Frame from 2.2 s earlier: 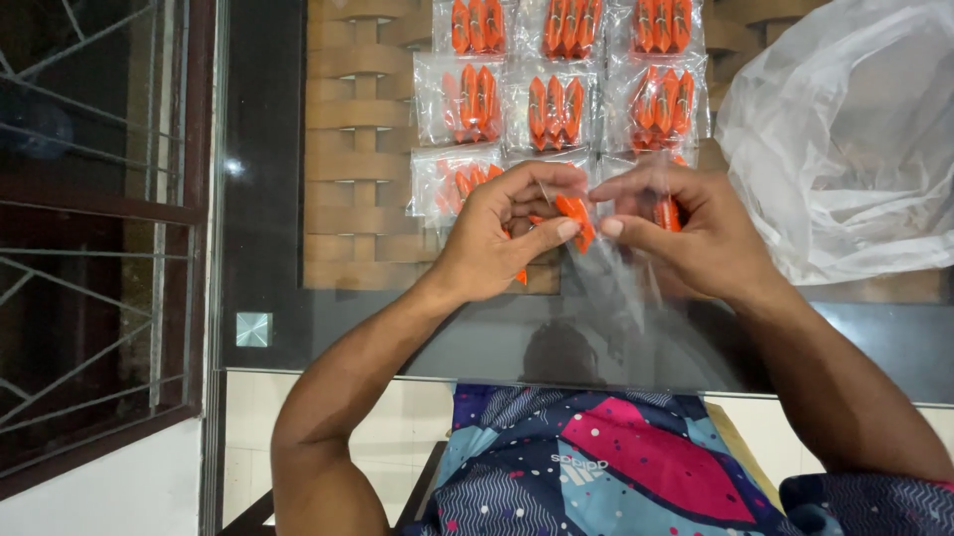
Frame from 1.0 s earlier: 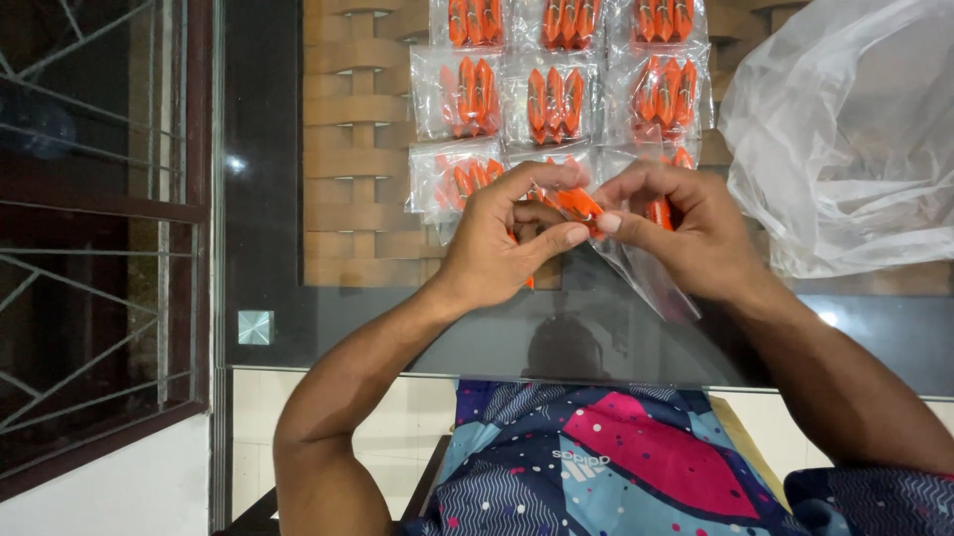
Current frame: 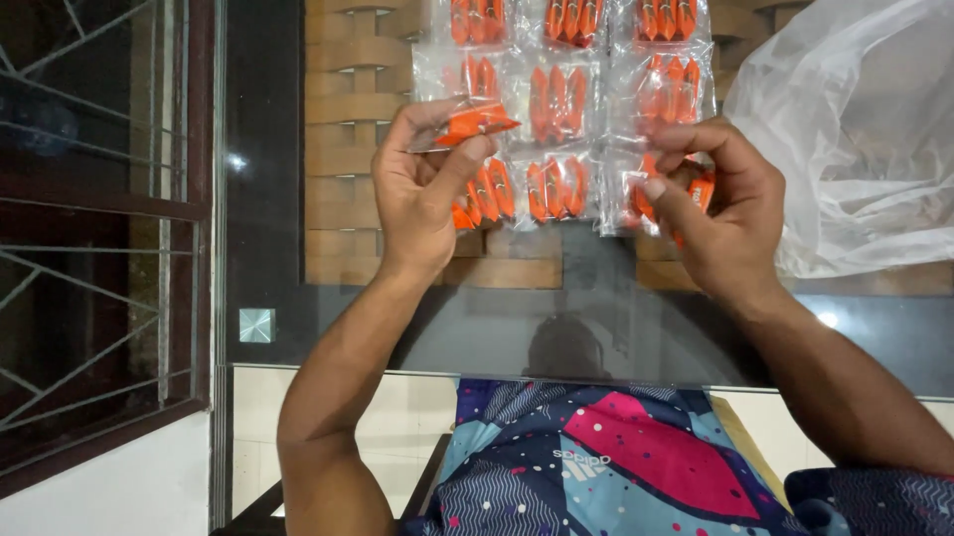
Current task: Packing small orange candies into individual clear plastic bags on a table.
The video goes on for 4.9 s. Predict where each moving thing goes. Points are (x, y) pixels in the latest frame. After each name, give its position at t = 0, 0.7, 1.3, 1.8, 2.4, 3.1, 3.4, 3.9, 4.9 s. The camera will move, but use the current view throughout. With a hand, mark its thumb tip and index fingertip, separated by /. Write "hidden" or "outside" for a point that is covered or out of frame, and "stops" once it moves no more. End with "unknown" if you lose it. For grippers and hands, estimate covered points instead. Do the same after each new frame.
small clear plastic bag: (559, 141) (592, 171) (591, 189) (591, 184) (583, 203) (590, 217) (589, 220) (609, 175) (570, 119)
orange clothespin: (477, 125) (524, 154) (530, 168) (535, 161) (531, 185) (525, 217) (520, 215) (535, 182) (472, 138)
orange clothespin: (701, 194) (655, 241) (642, 252) (653, 247) (629, 270) (630, 281) (656, 263) (702, 231) (730, 176)
orange clothespin: (459, 217) (478, 234) (492, 236) (487, 224) hidden hidden hidden (480, 246) (452, 207)
left hand: (482, 141)/(458, 116) (500, 153)/(504, 135) (519, 163)/(498, 171) (536, 180)/(525, 134) (533, 189)/(523, 167) (532, 196)/(546, 182) (553, 206)/(539, 168) (512, 166)/(533, 164) (476, 125)/(471, 118)
right hand: (643, 177)/(657, 147) (587, 256)/(593, 183) (580, 278)/(570, 198) (608, 287)/(578, 183) (575, 304)/(572, 207) (570, 304)/(567, 226) (582, 272)/(564, 233) (647, 209)/(627, 209) (756, 168)/(733, 113)

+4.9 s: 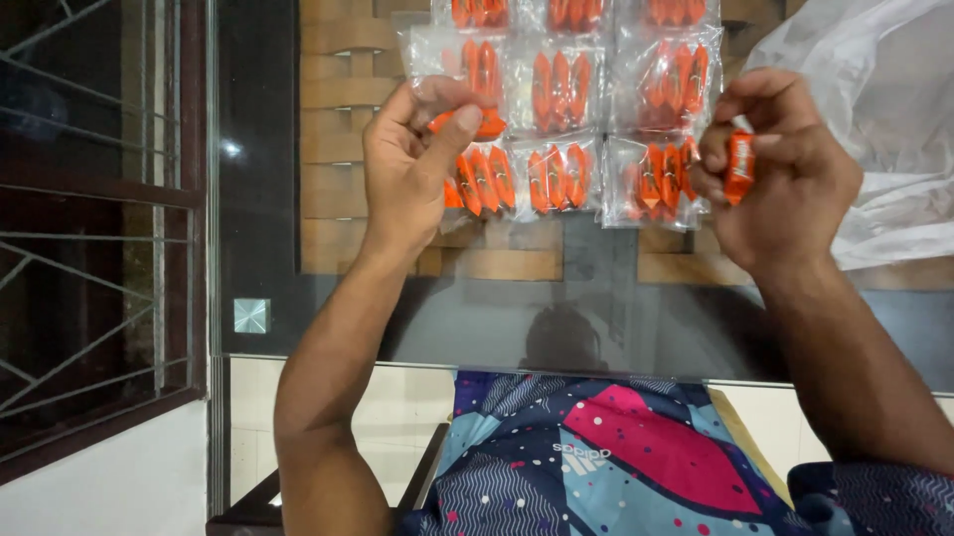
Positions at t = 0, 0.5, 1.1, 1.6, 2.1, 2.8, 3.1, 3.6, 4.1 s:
small clear plastic bag: (574, 104) (578, 99) (590, 113) (606, 125) (608, 165) (601, 157) (582, 134) (633, 180) (611, 149)
orange clothespin: (471, 124) (476, 121) (491, 135) (506, 143) (532, 180) (526, 171) (517, 154) (575, 200) (541, 166)
orange clothespin: (738, 165) (740, 96) (700, 104) (632, 124) (570, 157) (528, 153) (510, 130) (572, 179) (535, 149)
orange clothespin: (450, 195) (454, 196) (469, 206) (478, 211) (497, 232) (493, 237) (488, 226) (535, 273) (577, 206)
left hand: (476, 109)/(470, 103) (476, 115)/(473, 92) (496, 128)/(488, 104) (509, 138)/(505, 117) (552, 192)/(541, 134) (523, 155)/(543, 136) (496, 136)/(515, 111) (559, 178)/(578, 147) (531, 155)/(547, 122)
right hand: (766, 157)/(743, 100) (728, 109)/(754, 80) (734, 120)/(735, 86) (738, 143)/(682, 119) (636, 223)/(617, 163) (668, 175)/(659, 163) (702, 158)/(725, 173) (528, 290)/(531, 263) (632, 216)/(598, 223)

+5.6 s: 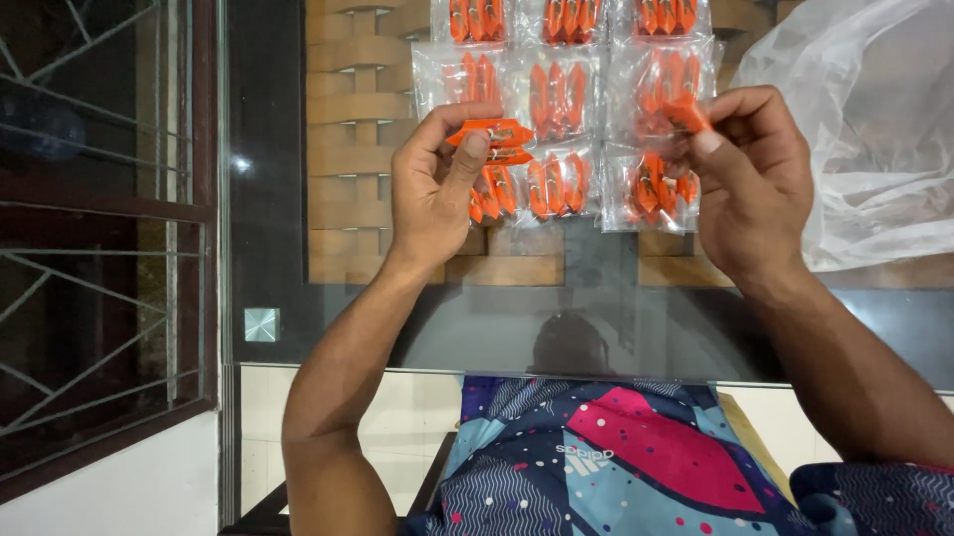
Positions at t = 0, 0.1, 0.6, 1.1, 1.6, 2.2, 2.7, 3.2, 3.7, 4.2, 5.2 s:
small clear plastic bag: (574, 131) (573, 130) (580, 133) (579, 133) (582, 137) (583, 139) (588, 141) (615, 163) (616, 183) (597, 167) (568, 161)
orange clothespin: (499, 155) (498, 154) (502, 160) (493, 155) (497, 160) (502, 162) (504, 161) (533, 169) (546, 198) (524, 180) (536, 184)
orange clothespin: (493, 134) (494, 133) (497, 139) (489, 134) (493, 139) (499, 141) (500, 140) (521, 156) (542, 184) (520, 166) (526, 172)
orange clothespin: (687, 116) (716, 110) (732, 108) (676, 139) (678, 147) (658, 133) (629, 142) (570, 145) (541, 171) (515, 154) (517, 158)
left hand: (479, 132)/(498, 117) (479, 131)/(495, 116) (486, 135)/(504, 122) (476, 129)/(494, 119) (481, 133)/(500, 120) (488, 137)/(503, 125) (491, 138)/(503, 122) (523, 161)/(534, 142) (550, 189)/(548, 175) (523, 164)/(534, 146) (544, 193)/(527, 136)
right hand: (697, 136)/(707, 120) (726, 128)/(725, 78) (721, 124)/(759, 98) (692, 130)/(703, 111) (702, 137)/(718, 134) (687, 129)/(699, 127) (685, 147)/(674, 129) (663, 224)/(621, 155) (627, 248)/(594, 163) (632, 202)/(605, 168) (625, 190)/(640, 139)

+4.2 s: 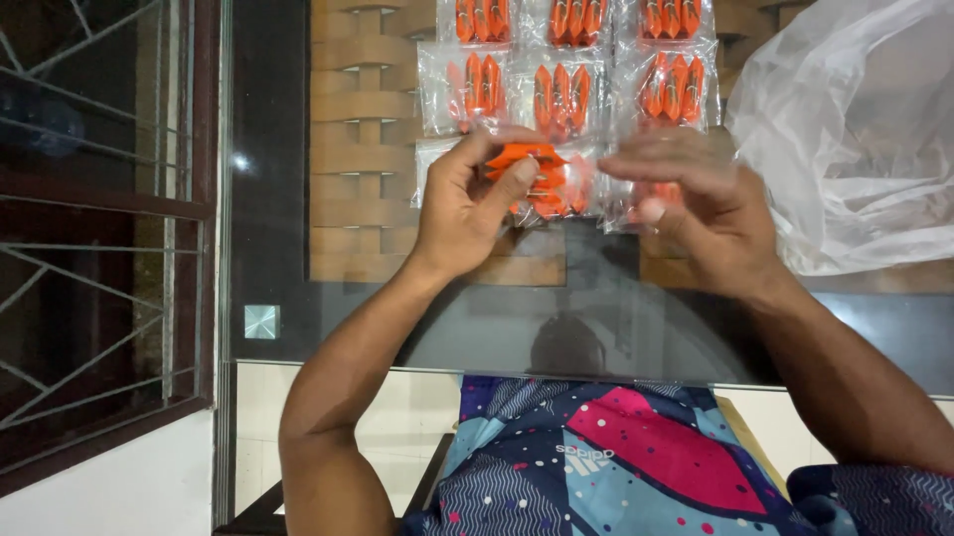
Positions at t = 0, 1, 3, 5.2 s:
small clear plastic bag: (604, 167) (574, 160) (555, 155) (550, 161)
left hand: (530, 163)/(540, 146) (550, 192)/(534, 136) (549, 192)/(538, 135) (539, 198)/(525, 140)
right hand: (638, 202)/(612, 168) (631, 190)/(646, 140) unknown

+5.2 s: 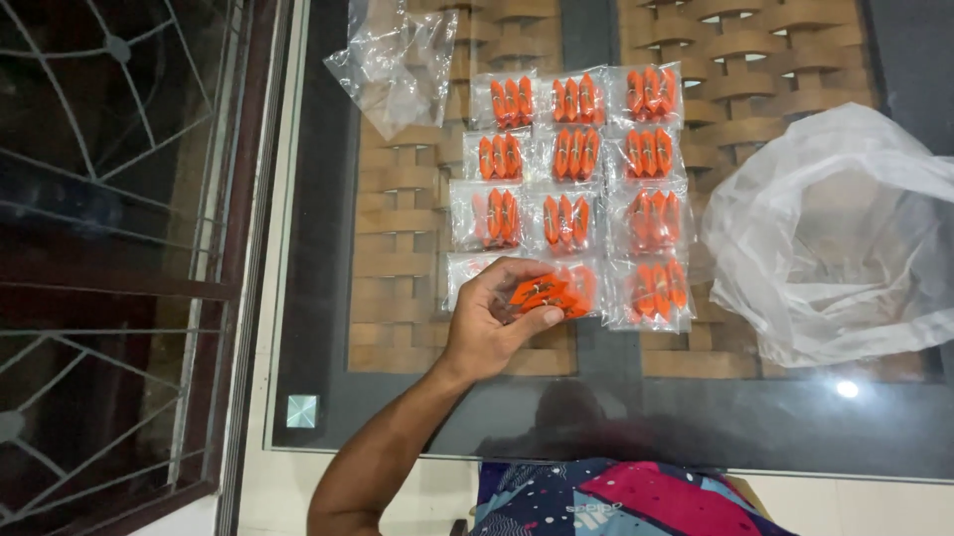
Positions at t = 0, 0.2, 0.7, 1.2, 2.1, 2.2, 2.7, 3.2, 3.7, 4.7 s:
small clear plastic bag: (569, 283) (566, 282) (566, 260) (600, 279) (625, 301) (626, 301) (634, 262) (652, 247) (640, 248) (604, 301)
orange clothespin: (555, 304) (552, 303) (546, 276) (577, 296) (648, 306) (649, 307) (650, 280) (672, 269) (654, 267) (623, 318)
orange clothespin: (546, 295) (543, 294) (537, 269) (569, 288) (630, 310) (630, 311) (626, 285) (646, 273) (631, 269) (605, 319)
orange clothespin: (538, 287) (535, 286) (531, 263) (561, 278) (611, 314) (612, 313) (605, 288) (623, 274) (610, 271) (588, 317)
left hand: (562, 313)/(548, 266) (558, 308)/(543, 262) (555, 289)/(530, 243) (571, 309)/(552, 265) (601, 335)/(591, 290) (601, 328)/(593, 285) (614, 270)/(612, 265) (627, 256)/(601, 261) (612, 242)/(578, 189) (575, 313)/(584, 283)
right hand: (820, 535)/outside (794, 528)/outside (779, 365)/(770, 322) (676, 285)/(676, 285) (660, 301)/(654, 287) (656, 301)/(651, 286) (655, 258)/(656, 259) (702, 221)/(695, 234) (674, 225)/(737, 199) (630, 318)/(638, 287)

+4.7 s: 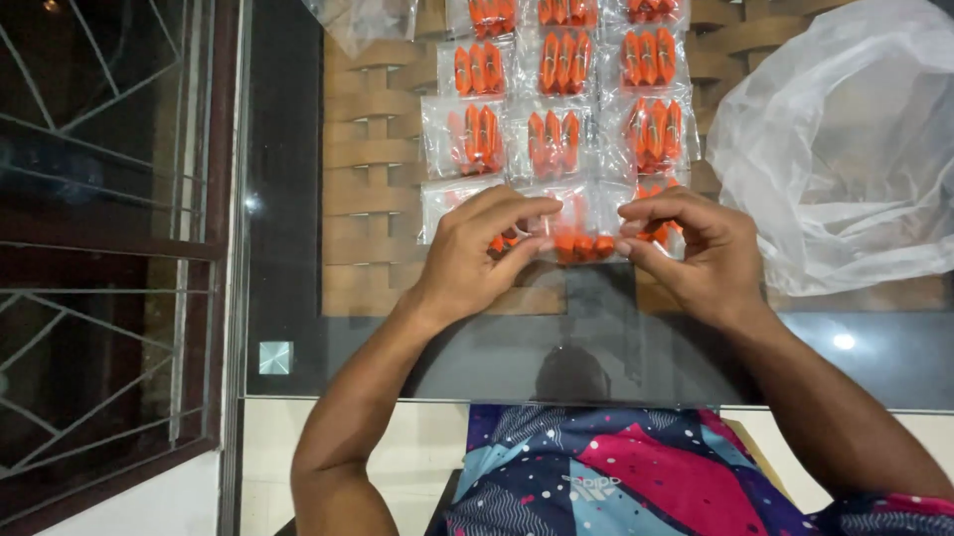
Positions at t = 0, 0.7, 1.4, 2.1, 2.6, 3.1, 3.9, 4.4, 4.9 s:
small clear plastic bag: (583, 226) (583, 246) (593, 229) (590, 228) (588, 230) (588, 228) (594, 218) (590, 227) (595, 221)
orange clothespin: (604, 246) (602, 254) (618, 236) (611, 241) (610, 242) (611, 242) (621, 227) stops
orange clothespin: (584, 247) (580, 254) (593, 242) (589, 243) (589, 243) (591, 243) (600, 231) (594, 240) (599, 232)
left hand: (550, 240)/(559, 204) (552, 238)/(558, 230) (573, 255)/(567, 226) (556, 240)/(564, 237) (557, 236)/(543, 257) (570, 254)/(562, 238) (584, 270)/(559, 242) (544, 226)/(554, 215) (569, 251)/(568, 207)
right hand: (613, 247)/(622, 211) (595, 278)/(628, 185) (610, 259)/(625, 222) (624, 241)/(621, 224) (620, 241)/(617, 222) (633, 231)/(626, 222) (613, 251)/(624, 222) (612, 259)/(627, 237) (612, 256)/(627, 240)

